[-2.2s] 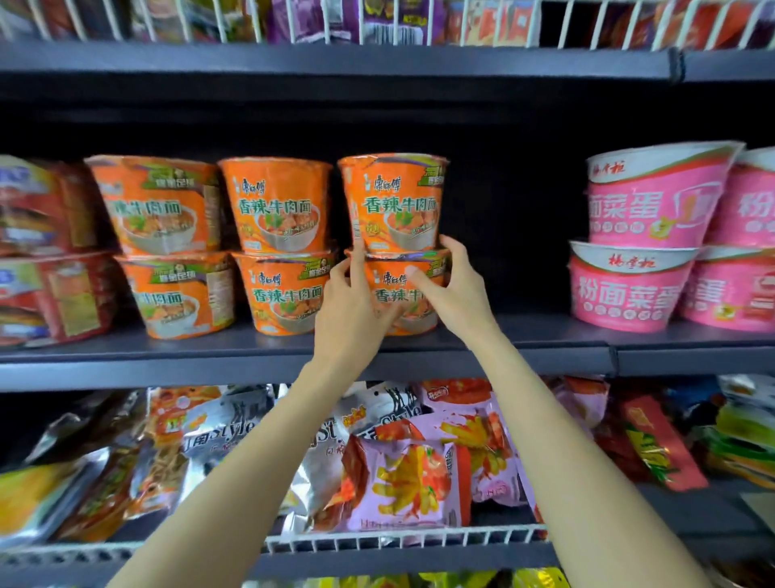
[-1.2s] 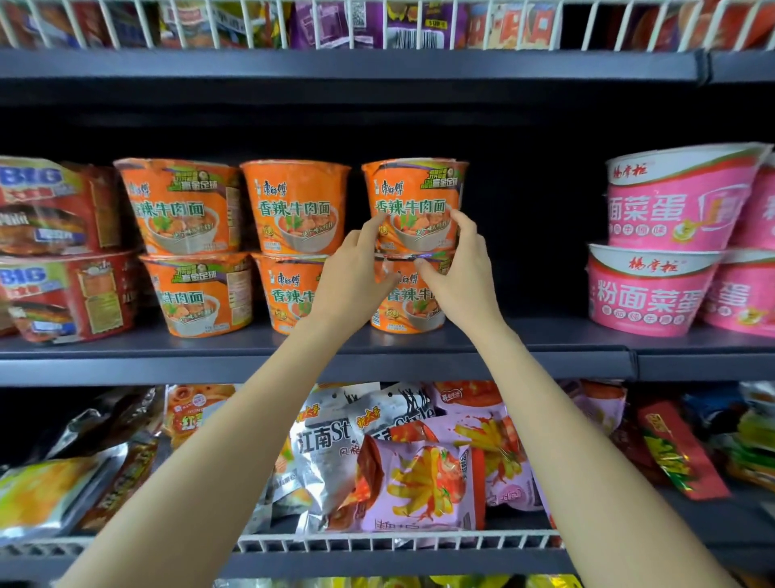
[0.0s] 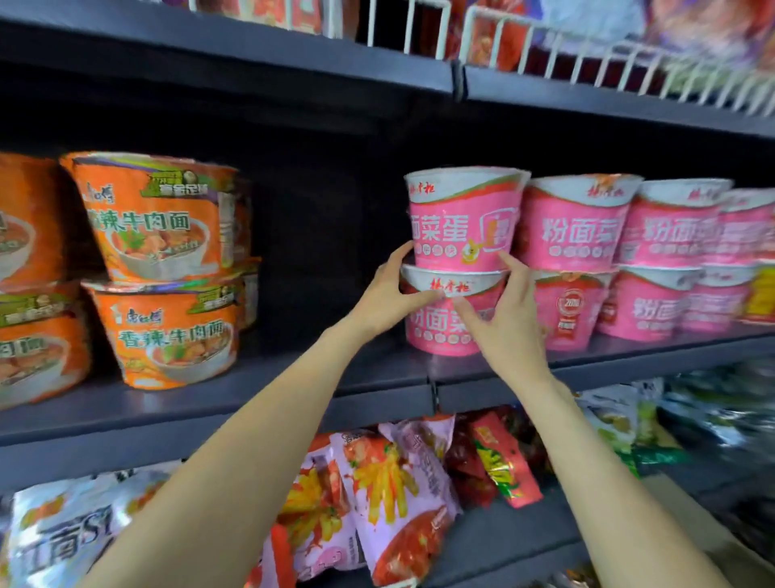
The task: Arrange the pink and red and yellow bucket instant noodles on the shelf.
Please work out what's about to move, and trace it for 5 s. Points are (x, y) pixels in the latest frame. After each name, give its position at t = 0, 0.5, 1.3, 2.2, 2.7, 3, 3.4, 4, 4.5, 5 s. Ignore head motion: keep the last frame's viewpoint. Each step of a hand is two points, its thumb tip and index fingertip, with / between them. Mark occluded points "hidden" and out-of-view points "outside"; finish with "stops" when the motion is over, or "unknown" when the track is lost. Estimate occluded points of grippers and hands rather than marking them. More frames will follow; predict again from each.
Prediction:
stack of two pink noodle buckets: (461, 249) (452, 246) (423, 240) (416, 236) (417, 237) (418, 238) (418, 238) (405, 235) stops
stack of two pink noodle buckets: (572, 249) (572, 249) (572, 249) (572, 249) (572, 249) (572, 249) (572, 249) (572, 249) (551, 265) (475, 282)
left hand: (448, 293)/(412, 241) (435, 289)/(397, 236) (400, 294)/(395, 248) (399, 298)/(392, 252) (402, 301)/(394, 253) (400, 302)/(389, 264) (398, 300)/(388, 258) (406, 291)/(418, 269) (451, 315)/(470, 284) (443, 319)/(429, 252)
right hand: (453, 295)/(497, 249) (459, 275)/(492, 246) (436, 280)/(441, 248) (382, 240)/(460, 191) (390, 238)/(464, 193) (394, 267)/(458, 208) (395, 268)/(454, 211) (467, 252)/(466, 249) (517, 307)/(598, 258) (480, 305)/(524, 268)

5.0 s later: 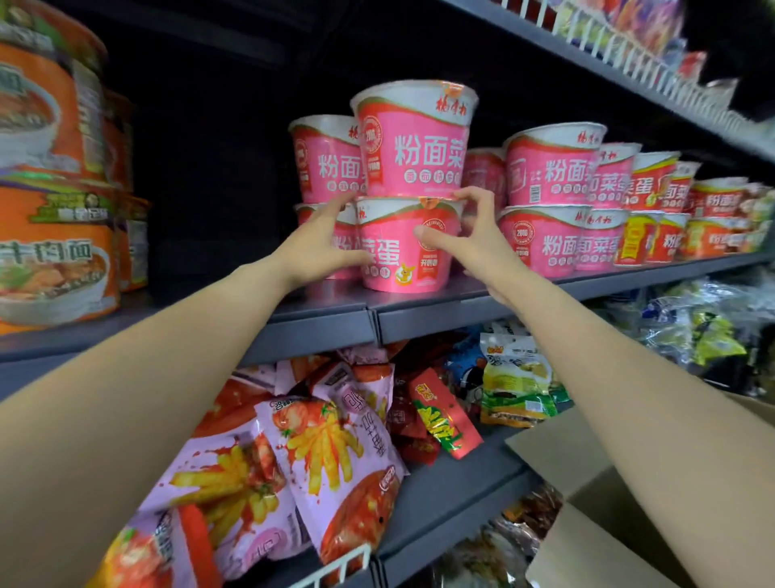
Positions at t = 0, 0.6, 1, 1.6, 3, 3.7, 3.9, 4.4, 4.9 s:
stack of two pink noodle buckets: (412, 176) (408, 172) (413, 181) (404, 182) (403, 175) (400, 176) (399, 175) (393, 177) (415, 169)
left hand: (376, 259)/(354, 193) (371, 231)/(372, 172) (391, 236)/(349, 194) (393, 227)/(352, 193) (397, 227)/(355, 184) (392, 227)/(345, 194) (397, 228)/(343, 195) (391, 228)/(340, 181) (433, 195)/(398, 173)
right hand: (413, 233)/(452, 197) (401, 227)/(473, 184) (433, 228)/(464, 172) (437, 170)/(467, 129) (387, 147)/(440, 88) (392, 150)/(473, 79) (393, 199)/(465, 117) (393, 213)/(447, 136) (471, 211)/(468, 183)

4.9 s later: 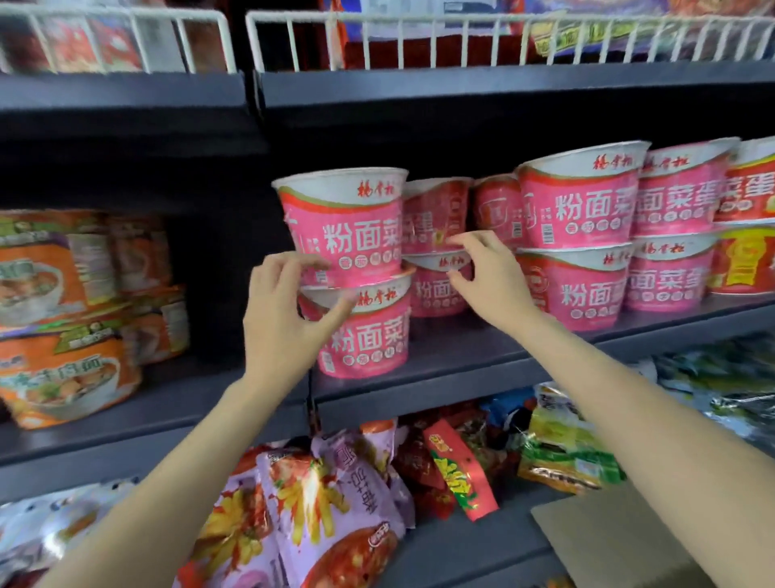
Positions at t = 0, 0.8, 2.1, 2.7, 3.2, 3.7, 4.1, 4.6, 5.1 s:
left hand: (354, 293)/(327, 269) (364, 313)/(310, 280) (360, 313)/(304, 281) (361, 313)/(305, 282) (360, 312)/(304, 280) (361, 312)/(304, 280) (362, 312)/(304, 280) (361, 308)/(299, 280) (557, 301)/(510, 247)
right hand: (452, 270)/(451, 237) (436, 255)/(443, 240) (401, 233)/(414, 173) (392, 237)/(427, 169) (418, 233)/(460, 175) (409, 243)/(460, 195) (414, 241)/(456, 203) (461, 270)/(475, 224) (563, 275)/(632, 205)

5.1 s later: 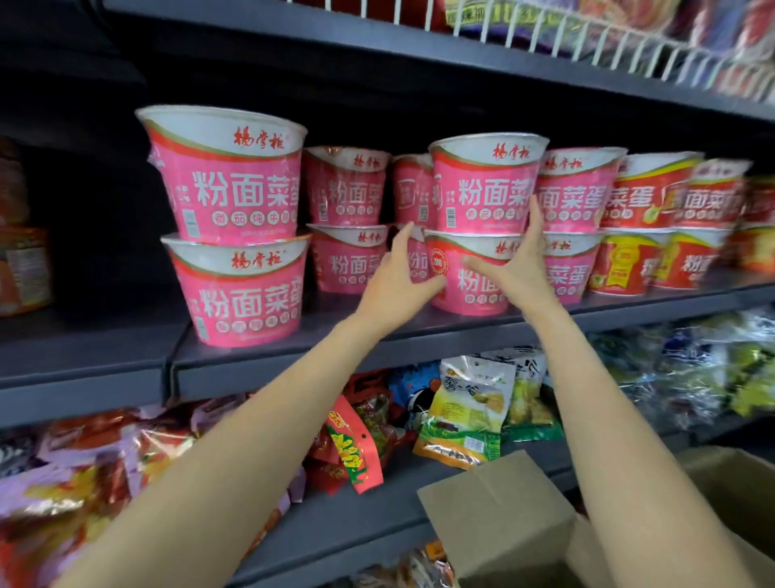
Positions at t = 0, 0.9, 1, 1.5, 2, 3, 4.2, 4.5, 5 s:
stack of two pink noodle buckets: (482, 212) (378, 207) stops
stack of two pink noodle buckets: (412, 206) (412, 206) (412, 206) (412, 206) (412, 206) (412, 206) (412, 206) (412, 206) (444, 205)
left hand: (449, 281)/(415, 224) (384, 288)/(346, 216) (383, 259)/(355, 197) (385, 245)/(344, 185) (393, 267)/(351, 196) (455, 340)/(468, 306) (455, 352)/(460, 326) (480, 307)/(480, 297) (435, 236)/(430, 226)
right hand: (462, 258)/(531, 197) (370, 254)/(426, 195) (394, 230)/(434, 186) (414, 191)/(433, 168) (416, 189)/(421, 173) (475, 327)/(482, 303) (505, 326)/(501, 324) (503, 303)/(504, 307) (467, 242)/(452, 231)

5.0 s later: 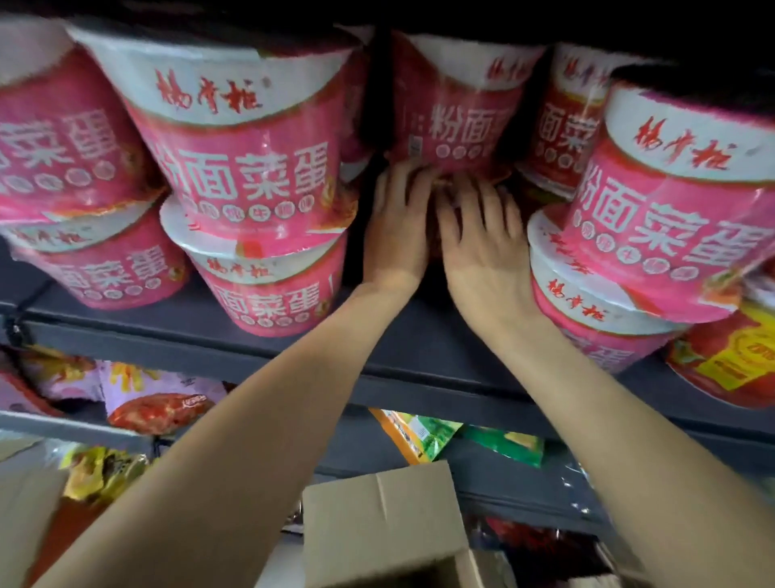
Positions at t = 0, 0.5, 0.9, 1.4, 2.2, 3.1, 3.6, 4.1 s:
stack of two pink noodle buckets: (458, 139) (453, 141) (456, 136) (452, 139) (451, 138) (469, 150) (469, 150) hidden
stack of two pink noodle buckets: (660, 236) (660, 236) (660, 236) (660, 236) (660, 236) (660, 236) (662, 240) (508, 230)
left hand: (424, 192)/(429, 170) (410, 185)/(413, 174) (421, 148)/(407, 103) (419, 151)/(397, 107) (425, 200)/(413, 156) (455, 295)/(478, 257) (574, 244)/(514, 229) (446, 288)/(402, 248)
right hand: (467, 219)/(457, 190) (465, 193)/(457, 193) (459, 137)/(495, 106) (453, 168)/(502, 107) (455, 185)/(499, 110) (593, 328)/(562, 277) (676, 323)/(740, 252) (566, 253)/(556, 241)

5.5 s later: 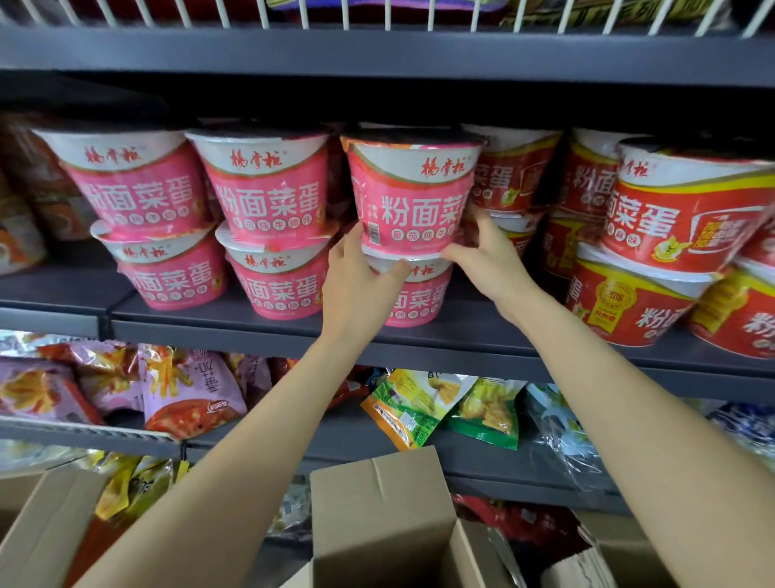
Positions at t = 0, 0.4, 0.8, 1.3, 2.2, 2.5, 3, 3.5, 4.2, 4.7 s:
left hand: (409, 254)/(368, 212) (389, 243)/(348, 205) (406, 264)/(392, 241) (401, 258)/(403, 255) (399, 256)/(403, 253) (398, 257)/(402, 255) (408, 268)/(412, 255) (516, 198)/(485, 180) (516, 204)/(486, 180) (505, 214)/(472, 175)
right hand: (433, 245)/(456, 198) (401, 271)/(440, 215) (495, 261)/(490, 230) (533, 214)/(531, 199) (507, 222)/(515, 195) (503, 202)/(534, 173) (497, 216)/(512, 176) (515, 211)/(533, 179) (528, 197)/(533, 182) (535, 195)/(552, 174)

